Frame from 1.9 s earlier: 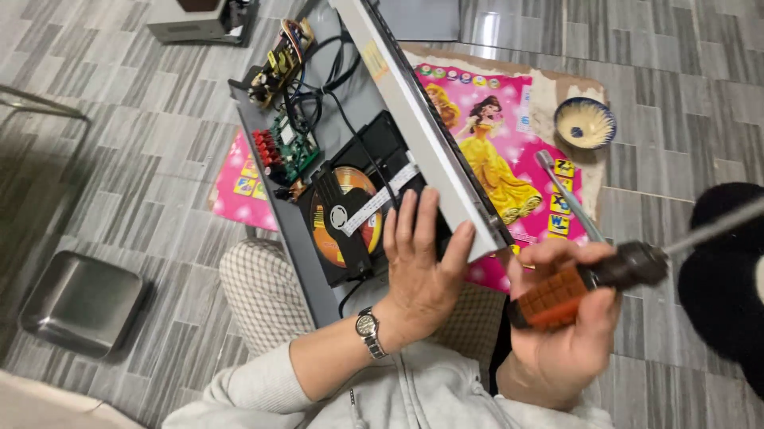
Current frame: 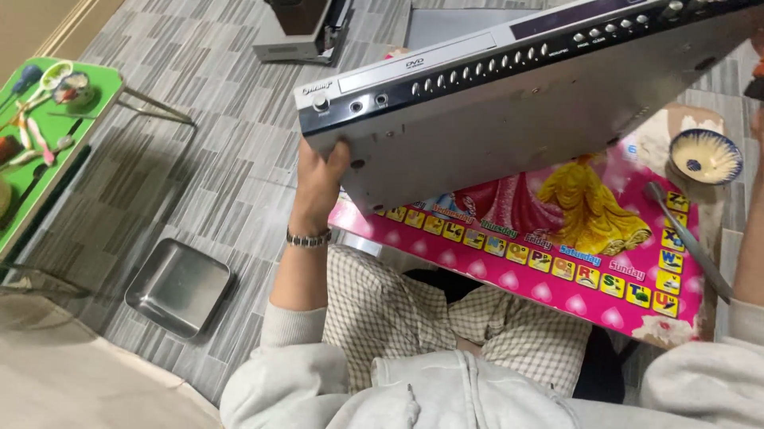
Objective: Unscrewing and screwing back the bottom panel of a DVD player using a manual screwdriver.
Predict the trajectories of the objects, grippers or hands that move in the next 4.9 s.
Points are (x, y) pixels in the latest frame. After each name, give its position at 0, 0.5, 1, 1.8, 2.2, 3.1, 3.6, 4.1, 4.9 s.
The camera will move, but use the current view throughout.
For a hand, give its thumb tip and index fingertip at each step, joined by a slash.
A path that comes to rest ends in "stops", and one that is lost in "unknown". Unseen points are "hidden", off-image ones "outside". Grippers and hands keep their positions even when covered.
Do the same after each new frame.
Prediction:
silver DVD player: (513, 101) (500, 106) (465, 129) (482, 125) (483, 119) (486, 120) (483, 120) (485, 118) (482, 124)
orange and black screwdriver: hidden hidden (638, 49) (519, 76) (456, 236) (428, 212) stops
left hand: (350, 149)/(335, 112) (332, 139)/(321, 107) (343, 142)/(349, 114) (377, 129)/(376, 60) (375, 116)/(378, 43) (388, 103)/(381, 55) (387, 105)/(383, 55) (392, 102)/(381, 58) (386, 106)/(383, 64)

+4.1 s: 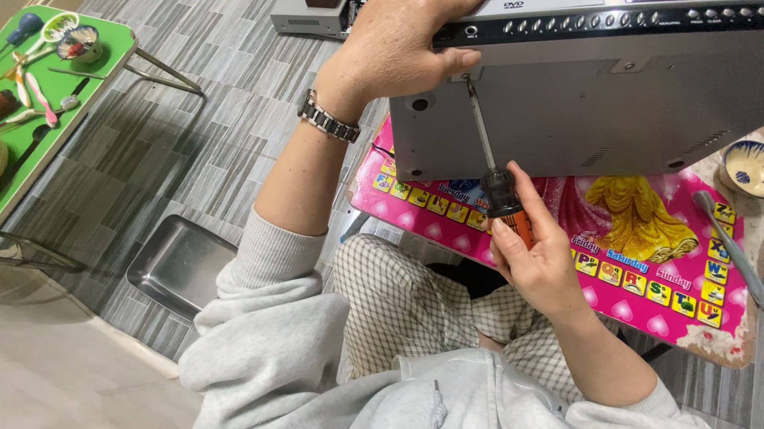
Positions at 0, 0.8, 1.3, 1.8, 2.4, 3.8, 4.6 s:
silver DVD player: (575, 87) (575, 91) (583, 98) (599, 94) (593, 99) (589, 95) (587, 93)
orange and black screwdriver: (498, 184) (500, 187) (515, 186) (512, 189) (519, 191) (512, 180) (508, 182)
left hand: (473, 62)/(471, 11) (469, 64)/(477, 15) (479, 67)/(481, 27) (475, 69)/outside (472, 74)/outside (479, 62)/outside (480, 62)/outside
right hand: (498, 230)/(514, 165) (517, 225)/(509, 184) (514, 231)/(528, 189) (537, 225)/(528, 182) (554, 211)/(533, 184) (497, 245)/(522, 252) (500, 252)/(534, 257)

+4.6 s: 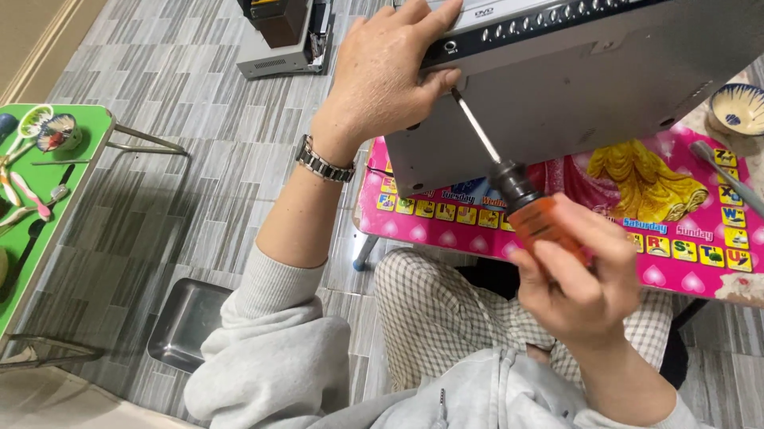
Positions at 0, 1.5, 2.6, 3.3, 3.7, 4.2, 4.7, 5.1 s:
silver DVD player: (561, 77) (569, 75) (597, 67) (587, 66) (586, 67) (588, 63) (590, 63) (595, 57)
orange and black screwdriver: (510, 179) (531, 174) (509, 190) (504, 188) (497, 189) stops
left hand: (451, 74)/(455, 2) (424, 107)/(459, 3) (422, 114)/(445, 15) (431, 101)/(445, 6) (429, 102)/(444, 5) (430, 101)/(445, 4) (433, 101)/(446, 1) (433, 101)/(445, 9)
right hand: (520, 247)/(556, 245) (550, 243)/(598, 224) (528, 256)/(563, 216) (518, 247)/(537, 213) (516, 249)/(531, 214) (506, 253)/(533, 211) stops

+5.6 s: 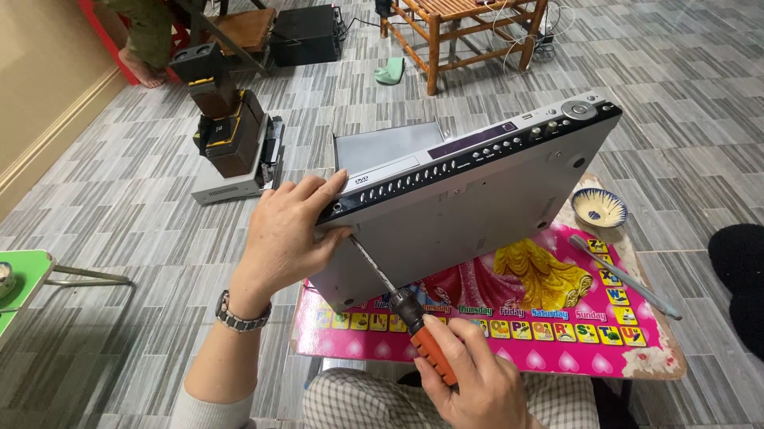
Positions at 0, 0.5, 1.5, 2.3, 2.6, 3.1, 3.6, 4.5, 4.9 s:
right hand: (423, 360)/(432, 318) (424, 359)/(433, 319) (422, 362)/(432, 321) (418, 361)/(421, 323) (416, 360)/(420, 324) (426, 354)/(418, 320) (417, 356)/(436, 322) (418, 365)/(418, 352) (417, 360)/(409, 341)

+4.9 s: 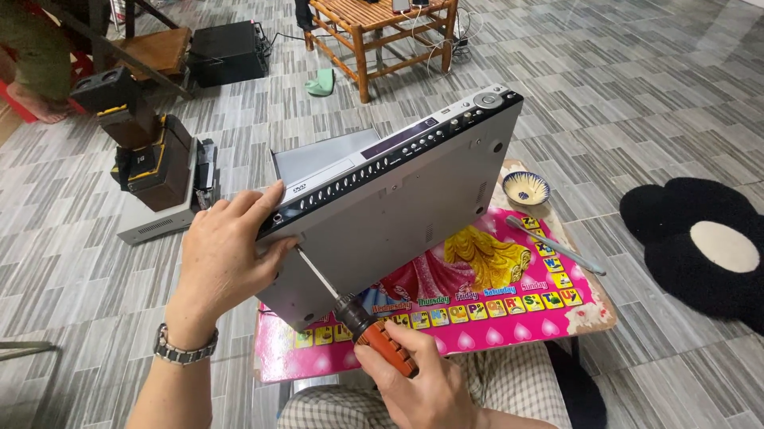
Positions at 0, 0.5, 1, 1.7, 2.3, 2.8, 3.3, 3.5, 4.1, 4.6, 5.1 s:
right hand: (375, 364)/(364, 346) (368, 367)/(365, 339) (369, 363)/(367, 340) (368, 370)/(367, 346) (365, 370)/(360, 348) (371, 364)/(365, 341) (376, 356)/(364, 312) (376, 355)/(375, 309) (383, 342)/(368, 355) (382, 334)/(362, 353) (384, 327)/(359, 358)

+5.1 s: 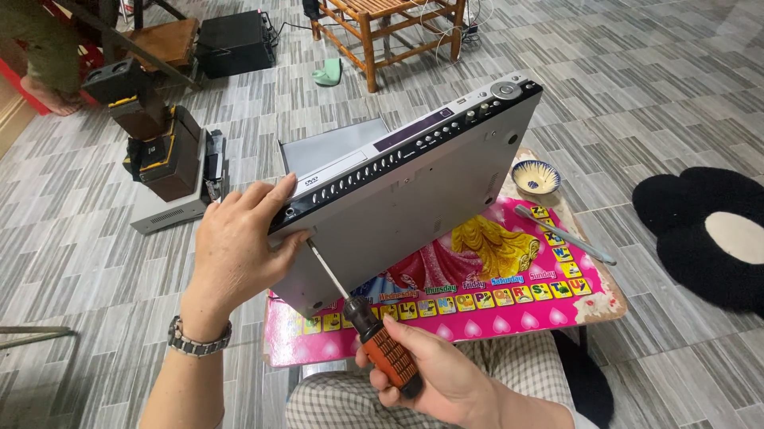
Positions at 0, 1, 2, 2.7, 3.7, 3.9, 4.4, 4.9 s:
silver DVD player: (402, 194) (405, 196) (392, 203) (378, 200) (385, 181) (384, 183) (409, 190) (403, 191)
orange and black screwdriver: (358, 311) (360, 313) (473, 321) (529, 289) (534, 291) (536, 289) (507, 246) (470, 241)
left hand: (298, 236)/(293, 177) (299, 238)/(294, 177) (298, 239)/(289, 176) (284, 248)/(278, 183) (403, 155)/(374, 114) (410, 146)/(367, 112) (397, 186)/(387, 120) (389, 187)/(387, 118)
right hand: (391, 316)/(365, 347) (395, 317)/(370, 345) (497, 323)/(474, 326) (556, 304)/(539, 299) (561, 304)/(546, 299) (564, 302)/(547, 297) (529, 286)/(519, 241) (489, 280)/(483, 237)

